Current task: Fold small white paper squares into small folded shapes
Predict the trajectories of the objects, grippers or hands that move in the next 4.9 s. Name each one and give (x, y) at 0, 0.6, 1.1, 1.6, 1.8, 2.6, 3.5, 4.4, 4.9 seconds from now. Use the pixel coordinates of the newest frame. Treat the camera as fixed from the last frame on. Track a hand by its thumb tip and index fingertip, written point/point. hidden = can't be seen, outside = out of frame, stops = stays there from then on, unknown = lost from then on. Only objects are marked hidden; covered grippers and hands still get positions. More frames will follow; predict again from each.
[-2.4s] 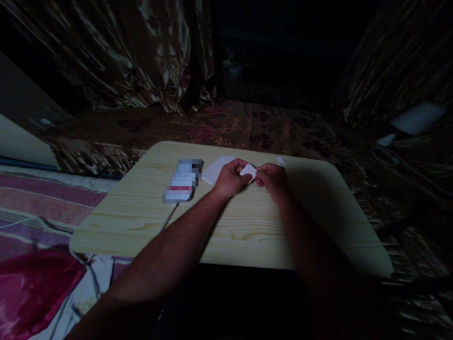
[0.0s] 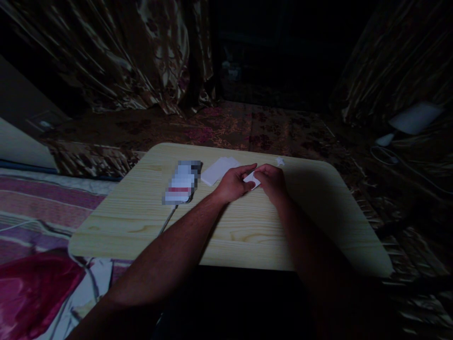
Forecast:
left hand: (256, 186)/(258, 166) (256, 187)/(259, 169) (254, 185)/(257, 168) (252, 182)/(255, 168) (252, 182)/(255, 168) (252, 179)/(249, 173) (247, 173)/(248, 167) stops

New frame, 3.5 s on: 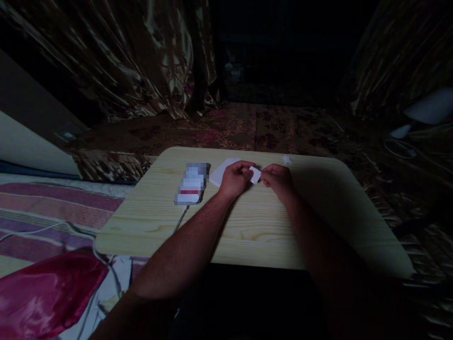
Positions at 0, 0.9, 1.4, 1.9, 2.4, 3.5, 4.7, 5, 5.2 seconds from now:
right hand: (261, 175)/(261, 174) (262, 175)/(261, 176) (262, 175)/(260, 176) (257, 172)/(258, 168) (263, 165)/(270, 166) (260, 172)/(258, 170) (259, 173)/(260, 165) stops

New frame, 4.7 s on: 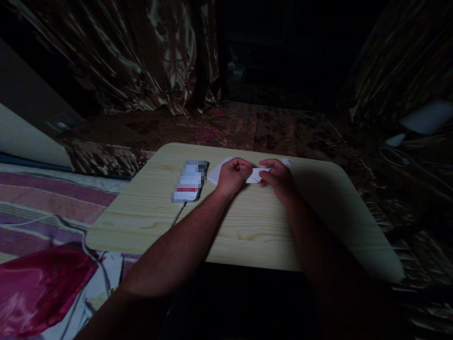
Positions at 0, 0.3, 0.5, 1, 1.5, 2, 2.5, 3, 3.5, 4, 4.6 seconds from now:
left hand: (254, 169)/(250, 168) (259, 174)/(254, 168) (261, 176)/(256, 169) (259, 177)/(255, 170) (257, 177)/(255, 169) (257, 178)/(256, 170) (257, 177)/(255, 169) (256, 176)/(253, 169) (256, 174)/(251, 167) (254, 169)/(248, 162) (257, 173)/(257, 164)
right hand: (259, 173)/(260, 165) (260, 174)/(260, 165) (261, 172)/(260, 165) (261, 173)/(259, 166) (261, 170)/(261, 170) (261, 169)/(261, 172) (262, 170)/(263, 172) (264, 167)/(263, 170) (268, 162)/(264, 169) (266, 167)/(266, 170) (259, 172)/(260, 175)

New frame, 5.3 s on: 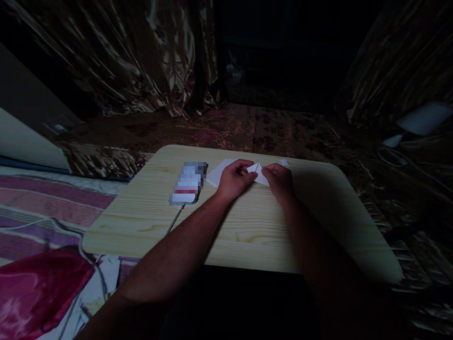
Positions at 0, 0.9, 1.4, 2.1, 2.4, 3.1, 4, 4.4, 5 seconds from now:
left hand: (257, 175)/(253, 165) (253, 173)/(253, 167) (247, 172)/(245, 158) (251, 169)/(248, 170) (254, 170)/(249, 171) (253, 168)/(247, 170) (249, 171)/(250, 170) (249, 171)/(249, 173) (249, 172)/(250, 175)
right hand: (262, 169)/(263, 173) (260, 170)/(262, 174) (255, 177)/(257, 164) (265, 173)/(264, 168) (265, 170)/(268, 162) (263, 168)/(264, 170) (258, 174)/(259, 176) stops

